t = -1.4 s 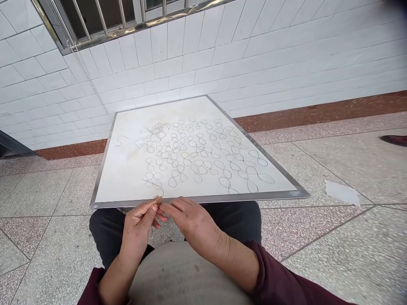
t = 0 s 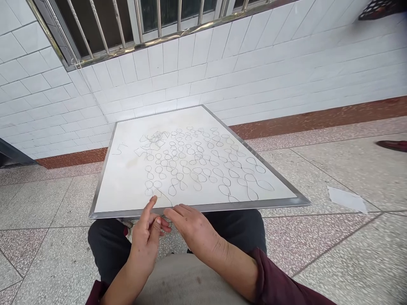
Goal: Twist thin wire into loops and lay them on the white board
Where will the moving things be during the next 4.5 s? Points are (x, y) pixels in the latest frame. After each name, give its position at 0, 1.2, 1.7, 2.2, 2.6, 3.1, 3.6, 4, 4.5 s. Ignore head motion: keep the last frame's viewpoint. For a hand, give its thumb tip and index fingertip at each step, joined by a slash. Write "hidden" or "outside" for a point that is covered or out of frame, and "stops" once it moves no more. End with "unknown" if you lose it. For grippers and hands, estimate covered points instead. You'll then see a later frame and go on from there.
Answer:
thin wire piece (figure-eight loop): (167, 200) (159, 212) (159, 218) (150, 212) (148, 206) (147, 201) (151, 206) stops
left hand: (161, 216)/(155, 196) (156, 221)/(144, 194) (154, 220)/(152, 198) (150, 215)/(136, 193) (148, 215)/(138, 191) (144, 209)/(134, 190) (145, 212)/(134, 192) (146, 212)/(133, 194) (153, 211)/(142, 196)
right hand: (177, 217)/(171, 225) (172, 206)/(168, 218) (166, 218)/(162, 228) (163, 225)/(154, 224) (160, 231)/(144, 226) (162, 224)/(151, 217) (161, 210)/(156, 217) (162, 210)/(159, 211) (164, 209)/(158, 202)

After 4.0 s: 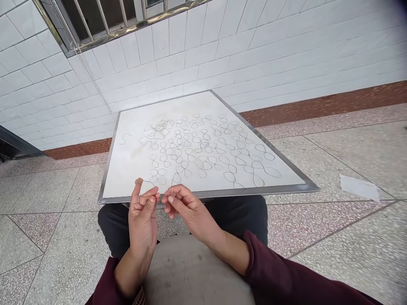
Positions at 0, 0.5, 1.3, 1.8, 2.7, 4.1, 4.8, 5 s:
thin wire piece (figure-eight loop): (158, 191) (159, 191) (156, 188) (155, 175) (184, 171) (196, 179) stops
left hand: (153, 196)/(140, 180) (159, 195)/(148, 182) (160, 193)/(148, 180) (158, 178)/(150, 171) (184, 170)/(179, 163) (199, 186)/(188, 170) (196, 186)/(189, 173) (196, 186)/(189, 173)
right hand: (168, 194)/(166, 195) (170, 193)/(164, 187) (174, 196)/(162, 191) (169, 184)/(160, 179) (187, 179)/(187, 178) (200, 183)/(200, 185) (198, 187)/(198, 187) (198, 188)/(197, 187)

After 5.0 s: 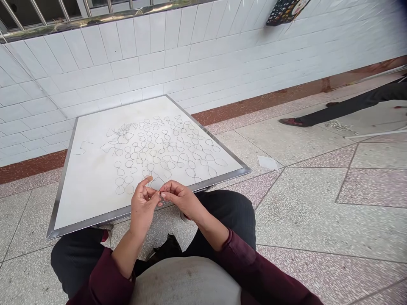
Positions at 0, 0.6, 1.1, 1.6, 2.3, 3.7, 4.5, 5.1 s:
thin wire piece (figure-eight loop): (158, 186) (163, 186) (162, 185) (161, 185) (157, 184) (153, 185) (152, 187) (148, 185)
left hand: (160, 190)/(152, 178) (161, 187)/(159, 177) (159, 186)/(159, 175) (158, 184)/(159, 174) (159, 186)/(153, 173) (157, 193)/(149, 174) (155, 196)/(144, 174) (153, 194)/(141, 174)
right hand: (161, 193)/(161, 192) (166, 191)/(167, 195) (163, 189)/(165, 192) (163, 189)/(165, 192) (160, 188)/(161, 191) (158, 188)/(154, 191) (155, 187)/(154, 192) (151, 185)/(150, 193)

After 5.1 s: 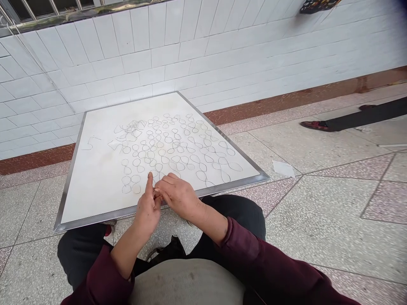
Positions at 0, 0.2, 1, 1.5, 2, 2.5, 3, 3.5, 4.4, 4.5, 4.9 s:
left hand: (161, 196)/(149, 174) (158, 192)/(145, 172) (158, 187)/(144, 172) (158, 188)/(147, 173) (157, 187)/(148, 172) (155, 188)/(142, 170) (155, 188)/(146, 172) (158, 189)/(147, 173) (160, 195)/(159, 183) (160, 196)/(160, 184) (160, 197)/(156, 181)
right hand: (160, 186)/(158, 194) (159, 183)/(154, 186) (159, 192)/(158, 188) (157, 191)/(158, 189) (159, 192)/(159, 186) (159, 191)/(159, 190) (158, 192)/(160, 191) (158, 193)/(160, 192) (161, 193)/(163, 194) stops

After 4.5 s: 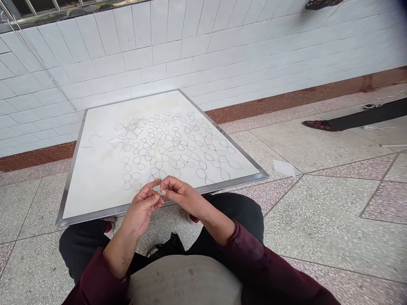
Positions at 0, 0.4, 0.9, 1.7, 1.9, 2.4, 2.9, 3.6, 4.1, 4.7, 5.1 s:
thin wire piece (figure-eight loop): (159, 186) (158, 187) (157, 189) (154, 188) (154, 188) (153, 189) (151, 190) (147, 195) (141, 193) (111, 160) hidden
left hand: (161, 193)/(160, 181) (160, 193)/(157, 178) (159, 192)/(152, 177) (154, 189)/(148, 177) (155, 190)/(149, 179) (154, 189)/(147, 178) (148, 189)/(140, 177) (146, 189)/(137, 178) (143, 190)/(136, 179) (111, 156)/(114, 151) (108, 164)/(116, 154)
right hand: (161, 191)/(163, 192) (160, 190)/(162, 192) (158, 194)/(161, 191) (156, 191)/(156, 192) (157, 192)/(157, 194) (156, 191)/(156, 195) (155, 190)/(155, 194) (151, 196)/(153, 198) (149, 198)/(149, 195) (154, 205)/(154, 209) (154, 206)/(154, 210)

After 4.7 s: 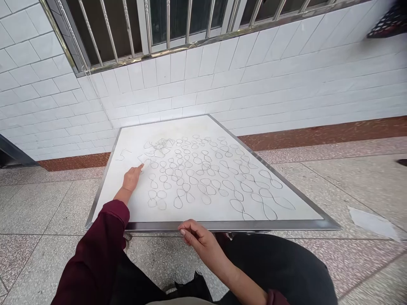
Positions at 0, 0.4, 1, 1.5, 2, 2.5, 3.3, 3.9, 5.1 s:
thin wire piece (S-shaped): (124, 155) (124, 155) (124, 155) (124, 155) (124, 155) (124, 155) (125, 152) (122, 162) (197, 217)
left hand: (140, 170)/(142, 166) (135, 177)/(143, 169) (148, 176)/(148, 164) (153, 179)/(150, 167) (137, 171)/(134, 159) (139, 172)/(138, 161) (127, 160)/(123, 151) (120, 163)/(117, 156) (187, 226)/(185, 213)
right hand: (181, 229)/(180, 233) (180, 230)/(179, 235) (179, 230)/(178, 235) (179, 225)/(178, 229) (178, 225)/(177, 228) (179, 225)/(178, 230) (177, 223)/(179, 230) (177, 224)/(180, 232) (206, 214)/(196, 204)

